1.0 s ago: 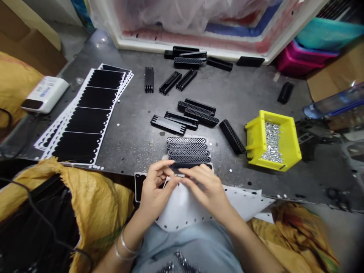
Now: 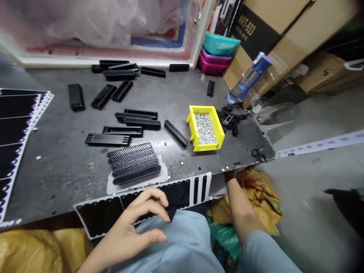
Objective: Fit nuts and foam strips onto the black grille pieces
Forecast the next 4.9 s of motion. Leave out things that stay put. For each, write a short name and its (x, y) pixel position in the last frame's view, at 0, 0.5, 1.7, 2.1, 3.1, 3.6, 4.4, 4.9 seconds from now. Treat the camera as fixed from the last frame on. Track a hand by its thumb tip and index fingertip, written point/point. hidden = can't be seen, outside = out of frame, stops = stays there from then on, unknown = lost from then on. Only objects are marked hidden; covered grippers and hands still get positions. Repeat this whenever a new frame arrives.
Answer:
sheet of black foam strips: (142, 203) (142, 203) (142, 203) (142, 203) (142, 203) (143, 203) (129, 215) (142, 208)
black foam strip: (171, 210) (159, 184) (127, 175) (135, 172) stops
black foam strip: hidden hidden hidden hidden (194, 190) (194, 190) (184, 186) (147, 168)
left hand: (169, 235)/(167, 223) (128, 217)/(143, 182) (113, 177)/(117, 179) (115, 177)/(116, 182) (155, 185)/(167, 171) (192, 178)/(194, 175) (175, 180)/(180, 178) (137, 180)/(140, 176)

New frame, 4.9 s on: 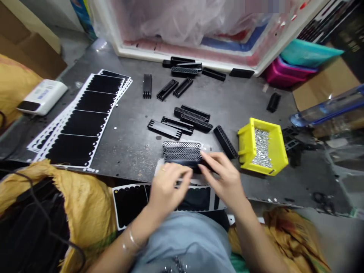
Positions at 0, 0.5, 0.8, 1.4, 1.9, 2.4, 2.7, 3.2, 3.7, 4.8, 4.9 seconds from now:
sheet of black foam strips: (185, 200) (185, 200) (185, 200) (160, 199) (163, 200) (174, 199) stops
black foam strip: (196, 165) (172, 158) (181, 157) (177, 157) stops
black foam strip: hidden hidden hidden (221, 197) (230, 213) (167, 150) (165, 149) (166, 149) (178, 148) (170, 146) (170, 146)
black foam strip: hidden hidden hidden hidden hidden hidden hidden hidden hidden (220, 164) (187, 148)
left hand: (188, 173)/(190, 170) (163, 155)/(164, 161) (164, 156)/(162, 163) (205, 197)/(214, 191) (207, 196)/(219, 192) (158, 151)/(162, 151) (161, 147)/(164, 151) (162, 148)/(163, 153) (163, 150)/(163, 154) (186, 180)/(193, 175) (161, 148)/(166, 144)
right hand: (205, 168)/(200, 155) (171, 160)/(168, 159) (193, 158)/(189, 156) (224, 194)/(219, 184) (242, 213)/(241, 216) (171, 153)/(166, 151) (169, 152)/(166, 153) (169, 152)/(165, 154) (194, 150)/(192, 151) (214, 166)/(212, 156) (182, 149)/(174, 143)

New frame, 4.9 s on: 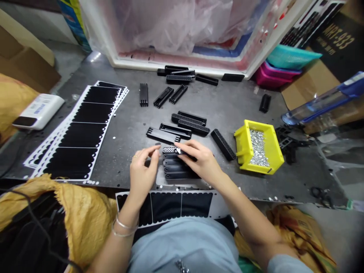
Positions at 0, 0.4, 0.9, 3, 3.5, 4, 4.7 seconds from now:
batch of black grille pieces: (178, 163) (178, 163) (178, 163) (159, 178) outside hidden hidden
black foam strip: (187, 154) (168, 151) (178, 150) hidden hidden hidden hidden
black grille piece: (163, 136) (163, 136) (163, 136) (163, 136) (163, 136) (157, 136) (183, 153)
black grille piece: (176, 131) (176, 131) (176, 131) (176, 131) (176, 131) (176, 131) (183, 172)
left hand: (161, 155)/(165, 151) (160, 149)/(165, 150) (162, 150)/(165, 153) outside/(131, 261) outside (83, 257)/(60, 232) (172, 180)/(174, 175)
right hand: (182, 155)/(174, 150) (167, 152)/(165, 153) (189, 149)/(186, 148) (167, 188)/(151, 158) outside (144, 151)/(138, 149) (196, 159)/(190, 150)

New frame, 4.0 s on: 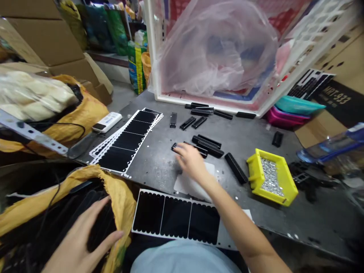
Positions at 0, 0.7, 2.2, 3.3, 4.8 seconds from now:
black grille piece: (181, 149) (199, 170) (200, 178) (202, 177) (206, 177)
black grille piece: (197, 149) (198, 185) (200, 185) (206, 186) (206, 182)
black grille piece: (210, 149) (210, 149) (200, 168) (201, 172) (205, 172)
black grille piece: (203, 143) (203, 143) (203, 143) (203, 143) (203, 169)
black grille piece: (236, 168) (236, 168) (236, 168) (235, 165) (203, 164)
left hand: (116, 228)/(108, 200) (190, 185)/(191, 182) (191, 182)/(190, 157) (199, 188)/(207, 182) (200, 190)/(195, 156)
right hand: (173, 157)/(168, 154) (212, 173)/(207, 165) (209, 167)/(205, 165) (247, 179)/(242, 176) (264, 173)/(262, 170)

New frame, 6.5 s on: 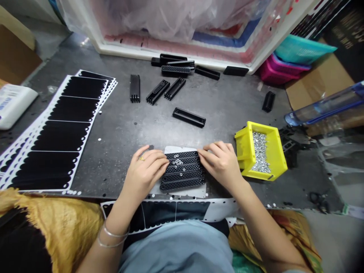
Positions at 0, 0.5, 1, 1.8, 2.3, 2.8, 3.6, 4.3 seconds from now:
left hand: (166, 164)/(169, 163) (158, 163)/(164, 157) (165, 171)/(174, 164) (159, 168)/(162, 166) (162, 177)/(167, 168) (172, 176)/(181, 171) (172, 184)/(178, 182) (163, 174)/(166, 173)
right hand: (200, 155)/(195, 153) (200, 162)/(195, 156) (194, 177)/(181, 169) (201, 166)/(197, 162) (204, 167)/(197, 162) (192, 165)/(187, 160) (204, 177)/(198, 169) (196, 174)/(194, 172)

